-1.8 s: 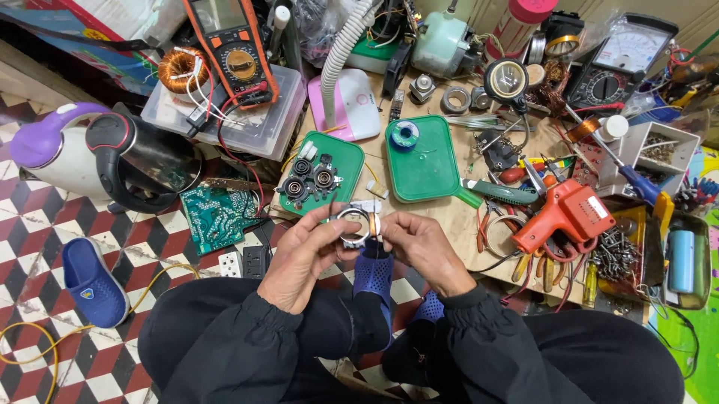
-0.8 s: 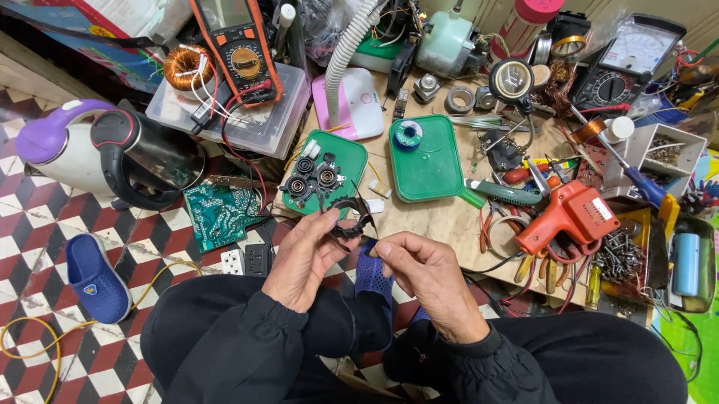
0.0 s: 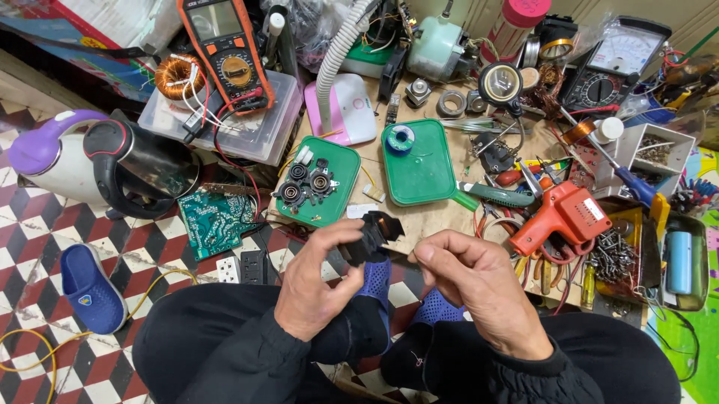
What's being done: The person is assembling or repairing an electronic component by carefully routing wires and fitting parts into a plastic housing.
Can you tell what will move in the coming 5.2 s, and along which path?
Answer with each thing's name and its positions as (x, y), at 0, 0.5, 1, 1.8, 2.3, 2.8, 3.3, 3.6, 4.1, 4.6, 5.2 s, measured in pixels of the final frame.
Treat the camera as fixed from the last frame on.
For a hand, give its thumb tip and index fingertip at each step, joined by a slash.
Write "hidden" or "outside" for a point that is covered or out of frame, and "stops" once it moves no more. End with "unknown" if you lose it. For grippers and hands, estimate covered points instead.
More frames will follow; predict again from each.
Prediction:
black plastic coil housing with metal ring: (370, 238) (388, 256) (386, 263) (363, 243) (336, 227) (335, 229) (337, 227) (361, 242) (374, 262) (351, 242) (334, 228)
thin copper wire: (410, 247) (419, 227) (400, 213) (381, 237) (370, 252) (375, 257) (376, 255) (389, 227) (394, 217) (375, 249) (360, 269)
left hand: (357, 270)/(353, 235) (364, 286)/(377, 261) (368, 293)/(374, 258) (359, 275)/(341, 234) (333, 238)/(317, 216) (314, 235)/(325, 228) (319, 238)/(317, 221) (359, 253)/(347, 225) (368, 265)/(364, 232) (337, 243)/(341, 225) (315, 234)/(321, 222)
right hand: (427, 252)/(417, 260) (433, 223)/(423, 229) (409, 207)/(402, 214) (389, 246)/(386, 253) (380, 254)/(380, 269) (390, 261)/(382, 270) (391, 260)/(382, 268) (400, 216)/(399, 237) (398, 206)/(400, 223) (380, 246)/(378, 257) (376, 273)/(365, 278)

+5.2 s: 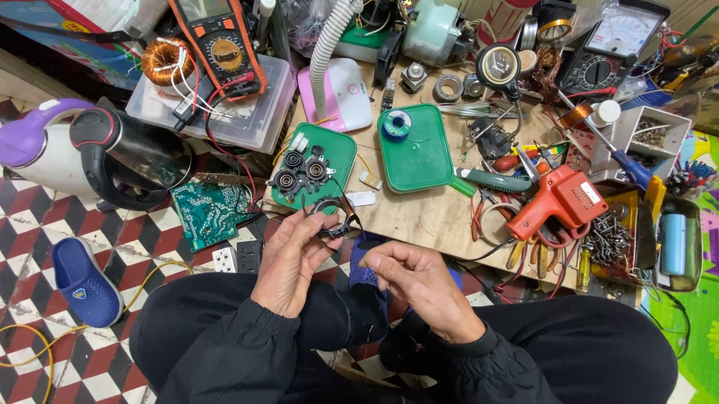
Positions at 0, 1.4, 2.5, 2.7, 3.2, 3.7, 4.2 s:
black plastic coil housing with metal ring: (331, 217) (332, 217) (373, 254) (362, 243) (323, 210) (310, 205) (317, 207)
thin copper wire: (358, 257) (370, 262) (412, 189) (398, 213) (370, 258) (381, 285) (390, 275)
left hand: (311, 222)/(318, 210) (311, 223)/(315, 212) (367, 260)/(360, 222) (349, 242)/(355, 217) (294, 214)/(303, 213) (283, 212)/(297, 201) (298, 212)/(302, 198)
right hand: (374, 261)/(364, 266) (384, 266)/(376, 273) (424, 175)/(421, 185) (408, 201)/(411, 222) (383, 262)/(377, 269) (397, 287)/(387, 295) (408, 280)/(394, 284)

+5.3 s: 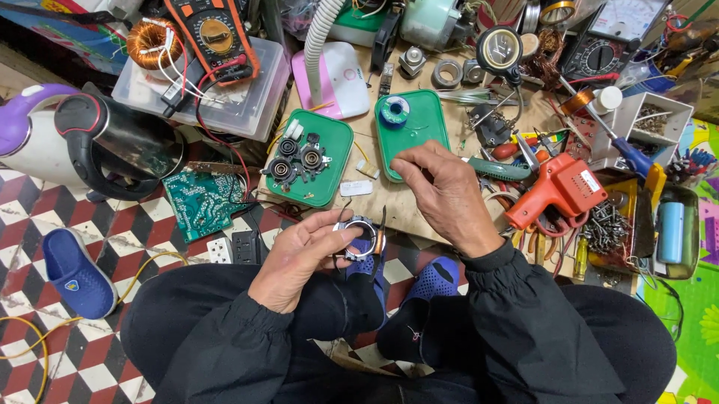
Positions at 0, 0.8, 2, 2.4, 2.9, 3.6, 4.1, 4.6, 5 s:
black plastic coil housing with metal ring: (359, 239) (320, 205) (337, 203) (335, 208) (349, 232) (353, 234) (331, 218) (331, 218) (349, 232)
thin copper wire: (391, 174) (384, 190) (370, 233) (370, 241) (383, 212) (379, 217) (361, 236) (360, 241) (377, 225)
left hand: (350, 234)/(349, 216) (309, 208)/(344, 197) (325, 212)/(337, 210) (331, 217)/(317, 195) (348, 229)/(338, 206) (339, 230)/(343, 216) (315, 213)/(329, 219) (317, 212)/(326, 220) (349, 236)/(333, 215)
right hand: (397, 163)/(392, 166) (396, 189)/(390, 197) (383, 237)/(375, 244) (388, 241)/(378, 248) (389, 205)/(388, 207) (385, 206)/(384, 211) (370, 237)/(368, 243) (372, 243)/(368, 248) (383, 220)/(383, 230)

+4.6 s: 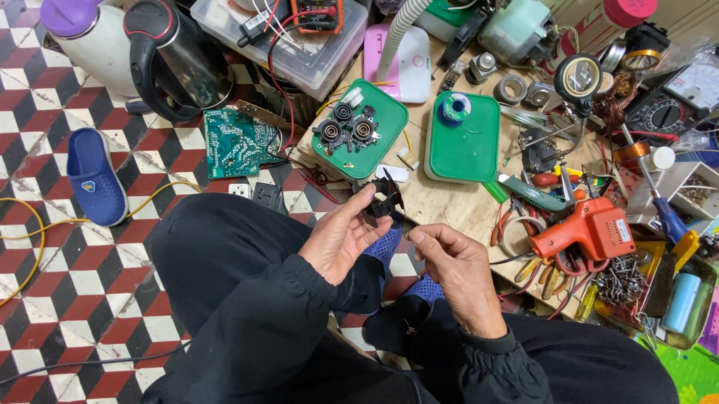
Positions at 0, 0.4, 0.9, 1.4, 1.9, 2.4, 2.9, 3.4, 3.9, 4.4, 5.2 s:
black plastic coil housing with metal ring: (382, 200) (392, 219) (396, 231) (386, 212) (379, 203) (380, 202) (397, 213) (423, 250) (427, 272) (428, 286) (371, 196)
thin copper wire: (406, 230) (430, 219) (427, 213) (404, 232) (403, 242) (407, 242) (435, 224) (468, 240) (460, 211) (430, 208) (414, 244)
left hand: (373, 189)/(374, 201) (395, 222)/(378, 197) (396, 234)/(388, 206) (378, 210)/(379, 205) (377, 204)/(367, 199) (382, 207)/(364, 196) (393, 235)/(381, 189) (397, 274)/(415, 245) (405, 290)/(423, 262) (408, 302)/(418, 269) (371, 221)/(349, 183)
right hand: (418, 235)/(412, 239) (439, 216)/(435, 225) (438, 205)/(433, 211) (408, 235)/(403, 243) (415, 244)/(408, 253) (417, 241)/(411, 251) (448, 231)/(440, 243) (492, 246)/(477, 246) (476, 204)/(468, 208) (442, 205)/(435, 205) (426, 250)/(420, 251)

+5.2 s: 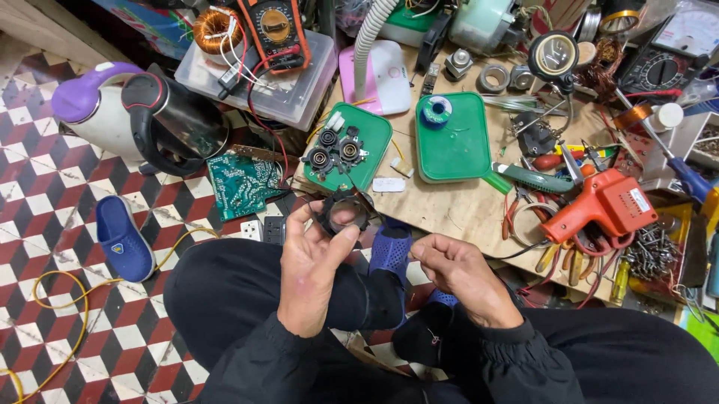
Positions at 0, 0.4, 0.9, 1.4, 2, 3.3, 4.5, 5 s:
black plastic coil housing with metal ring: (346, 213) (340, 206) (344, 205) (344, 208) (379, 235) (385, 246) (378, 240) (363, 220)
thin copper wire: (407, 250) (416, 261) (407, 271) (424, 257) hidden (438, 190) (394, 226) (389, 257)
left hand: (349, 238)/(325, 204) (337, 221)/(328, 201) (334, 216)/(339, 207) (337, 217)/(341, 208) (372, 245)/(368, 216) (377, 246)/(373, 236) (364, 238)/(371, 239) (346, 216)/(356, 223)
right hand: (419, 254)/(413, 257) (430, 268)/(421, 271) (421, 277)/(412, 289) (442, 261)/(430, 267) (438, 224)/(428, 238) (453, 183)/(445, 191) (394, 215)/(394, 224) (400, 258)/(393, 265)

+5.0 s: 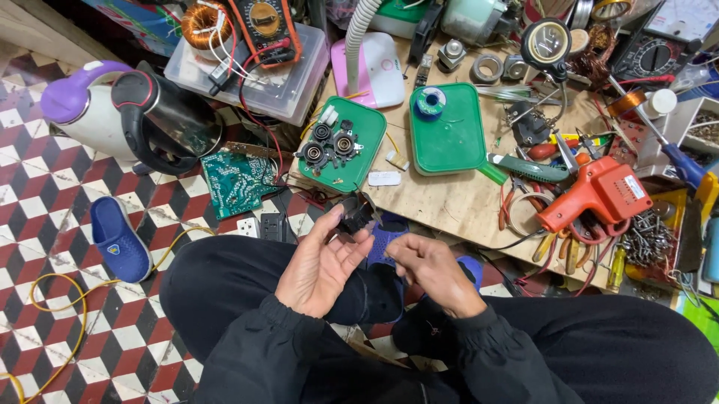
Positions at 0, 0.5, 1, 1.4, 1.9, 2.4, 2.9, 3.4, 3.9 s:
black plastic coil housing with metal ring: (355, 213) (354, 212) (363, 214) (379, 225) (382, 235) (352, 214) (329, 190) (348, 188) (347, 190)
thin copper wire: (384, 249) (400, 248) (409, 245) (411, 212) (423, 196) (432, 218) (440, 214) (448, 210) (472, 199)
left hand: (338, 209)/(348, 216) (333, 205)/(343, 219) (355, 223)/(356, 211) (378, 236)/(362, 208) (374, 241)/(362, 218) (329, 210)/(346, 213) (301, 195)/(335, 200) (323, 191)/(355, 206) (326, 195)/(371, 202)
right hand: (395, 250)/(388, 258) (412, 249)/(406, 259) (422, 247)/(413, 255) (421, 203)/(415, 219) (433, 187)/(430, 200) (442, 212)/(439, 223) (454, 217)/(445, 216) (464, 212)/(454, 211) (485, 195)/(477, 200)

